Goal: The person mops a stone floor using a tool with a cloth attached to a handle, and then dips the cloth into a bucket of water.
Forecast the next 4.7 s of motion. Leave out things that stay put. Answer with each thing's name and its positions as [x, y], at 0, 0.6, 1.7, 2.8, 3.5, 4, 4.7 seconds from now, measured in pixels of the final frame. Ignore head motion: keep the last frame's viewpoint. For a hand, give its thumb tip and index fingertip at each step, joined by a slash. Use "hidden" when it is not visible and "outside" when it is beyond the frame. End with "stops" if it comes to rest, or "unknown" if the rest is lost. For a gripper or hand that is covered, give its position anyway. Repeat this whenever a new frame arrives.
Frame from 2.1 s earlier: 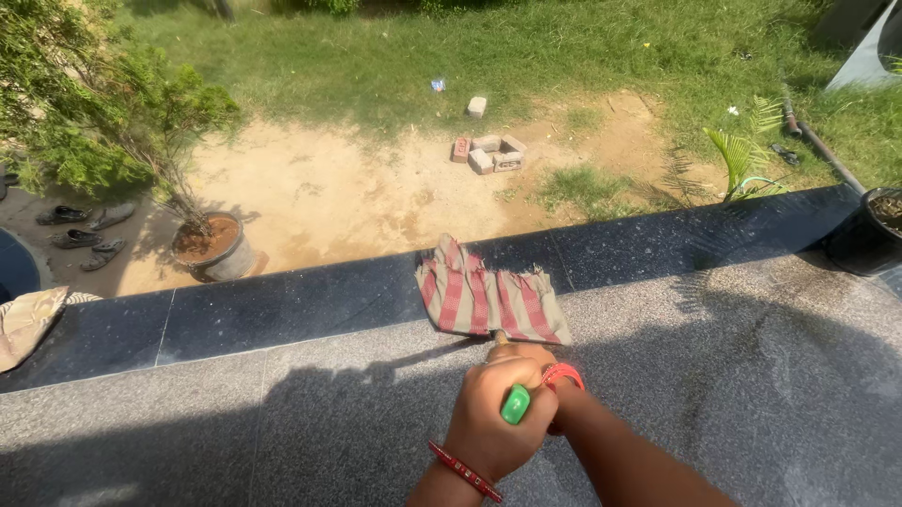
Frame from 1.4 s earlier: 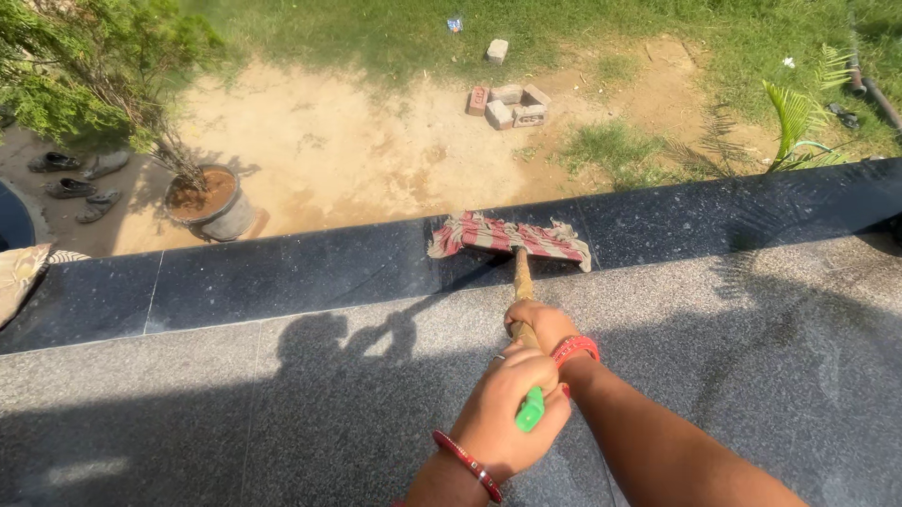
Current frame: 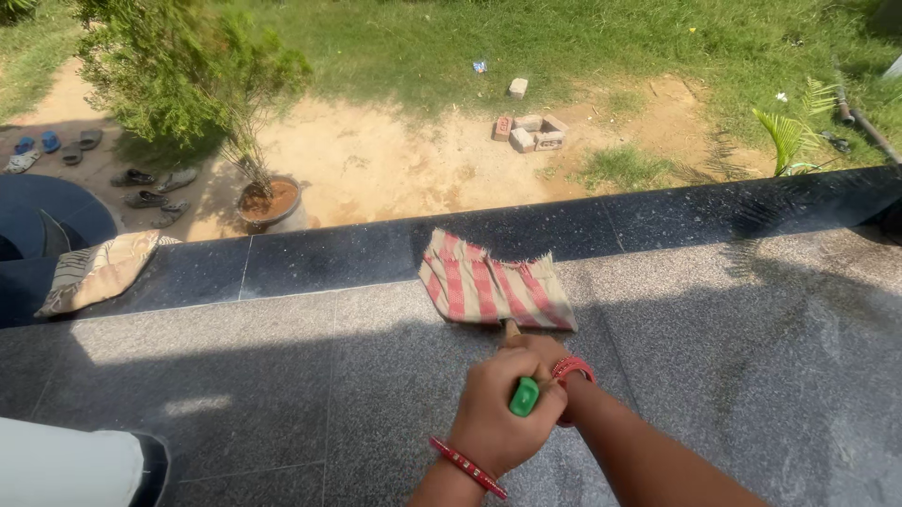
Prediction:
mop with striped cloth and green-tipped wooden handle: [505, 310] [548, 307] [571, 318] [522, 469] [579, 407] outside outside
left hand: [557, 387]/[535, 390] [658, 419]/[636, 418] [664, 407]/[637, 411] outside outside/[763, 499] outside outside
right hand: [500, 357]/[497, 360] [571, 381]/[569, 378] [563, 343]/[559, 362] [575, 455]/[573, 425] [735, 418]/[714, 411] outside outside

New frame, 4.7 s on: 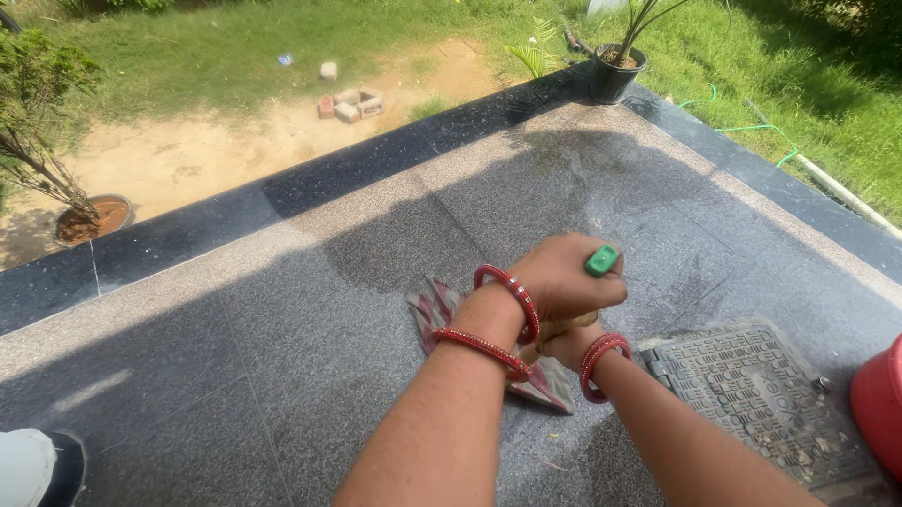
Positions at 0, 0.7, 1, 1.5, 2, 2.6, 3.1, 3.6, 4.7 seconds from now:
mop with striped cloth and green-tipped wooden handle: [524, 358] [468, 304] [513, 279] [519, 304] outside outside outside outside [335, 275]
left hand: [613, 289]/[602, 288] [577, 283]/[556, 286] [625, 280]/[611, 280] [676, 327]/[658, 318] outside outside outside outside [370, 339]/[352, 354]
right hand: [538, 348]/[532, 331] [518, 283]/[510, 282] [553, 277]/[542, 279] [582, 305]/[577, 308] [544, 484]/[542, 466] outside outside outside [360, 325]/[360, 327]

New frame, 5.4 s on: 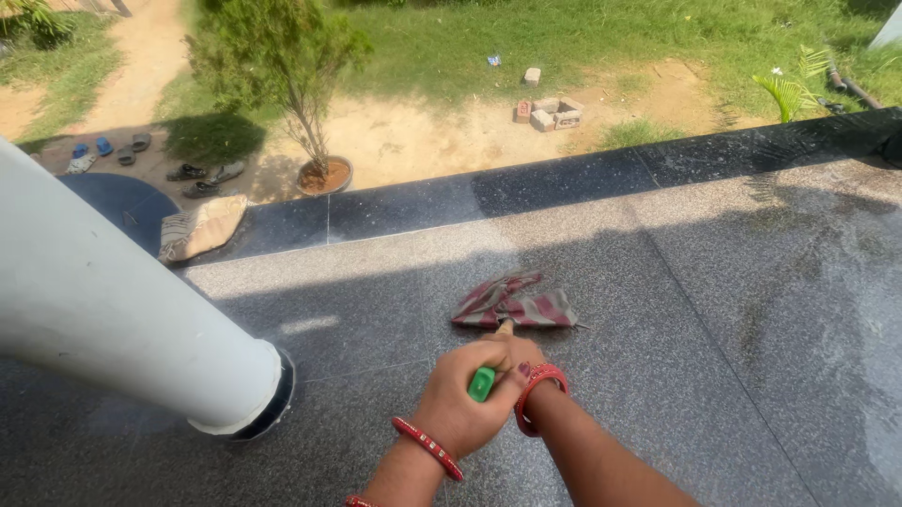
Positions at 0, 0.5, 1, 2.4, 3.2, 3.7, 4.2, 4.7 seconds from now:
mop with striped cloth and green-tipped wooden handle: [507, 318] [428, 449] outside [455, 221] [450, 134] [400, 145] [371, 178] [357, 266]
left hand: [521, 372]/[494, 383] outside outside [454, 278]/[440, 279] [440, 157]/[430, 158] [412, 174]/[400, 178] [395, 214]/[381, 219] [419, 315]/[403, 322]
right hand: [482, 363]/[481, 355] [475, 488]/[474, 468] outside/[470, 501] [455, 285]/[458, 285] [451, 181]/[454, 185] [417, 207]/[417, 208] [403, 243]/[402, 249] [413, 316]/[404, 313]

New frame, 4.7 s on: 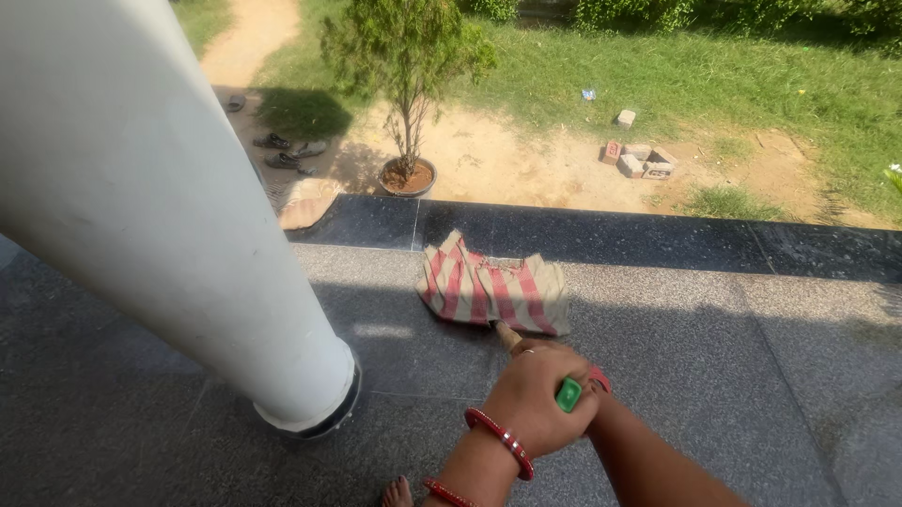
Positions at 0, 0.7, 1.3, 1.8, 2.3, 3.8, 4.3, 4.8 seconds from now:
mop with striped cloth and green-tipped wooden handle: [498, 313] [438, 452] outside outside [483, 500] outside outside outside
left hand: [590, 396]/[569, 397] outside outside outside outside outside outside unknown
right hand: [527, 366]/[516, 359] [526, 446]/[521, 457] outside outside outside outside outside outside

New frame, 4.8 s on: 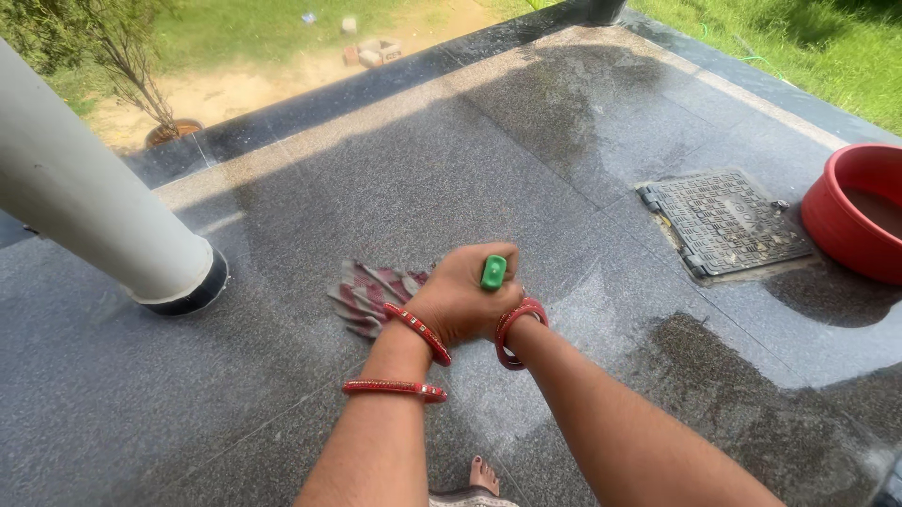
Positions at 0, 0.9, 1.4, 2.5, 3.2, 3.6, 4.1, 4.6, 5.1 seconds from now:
mop with striped cloth and green-tipped wooden handle: [392, 297] [465, 302] [537, 234] [558, 297] [502, 354] [552, 359] [645, 313] [582, 342] [701, 472]
left hand: [518, 287]/[505, 282] [533, 340]/[516, 347] [633, 259]/[619, 255] [667, 374]/[651, 367] [636, 367]/[616, 375] [730, 358]/[702, 362] [858, 326]/[824, 312] [846, 388]/[825, 375] [894, 442]/[863, 430]
right hand: [470, 305]/[466, 303] [472, 341]/[476, 337] [544, 270]/[541, 269] [558, 324]/[548, 319] [529, 371]/[537, 356] [587, 326]/[580, 328] [741, 292]/[714, 284] [647, 346]/[658, 318] [686, 410]/[692, 379]

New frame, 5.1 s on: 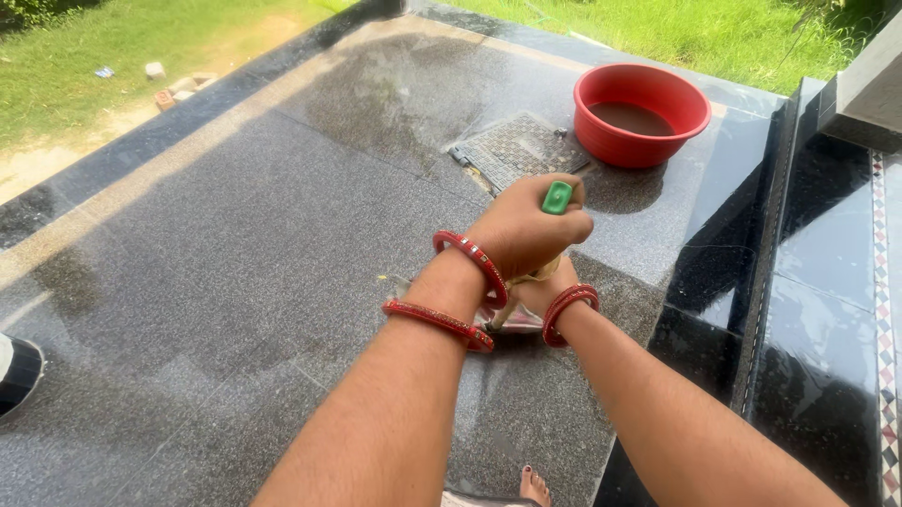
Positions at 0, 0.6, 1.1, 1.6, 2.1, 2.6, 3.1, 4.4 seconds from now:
mop with striped cloth and green-tipped wooden handle: [505, 315] [509, 247] [572, 246] [648, 352] [636, 463] [625, 494] [678, 394] outside
left hand: [578, 227]/[561, 227] [644, 228]/[619, 233] [739, 232]/[713, 237] [770, 299]/[753, 296] [822, 392]/[794, 402] [851, 355]/[819, 364] outside outside
right hand: [501, 281]/[505, 258] [571, 230]/[560, 234] [614, 245]/[598, 248] [642, 343]/[636, 335] [642, 426]/[644, 400] [635, 401]/[640, 367] [856, 344]/[784, 341] outside

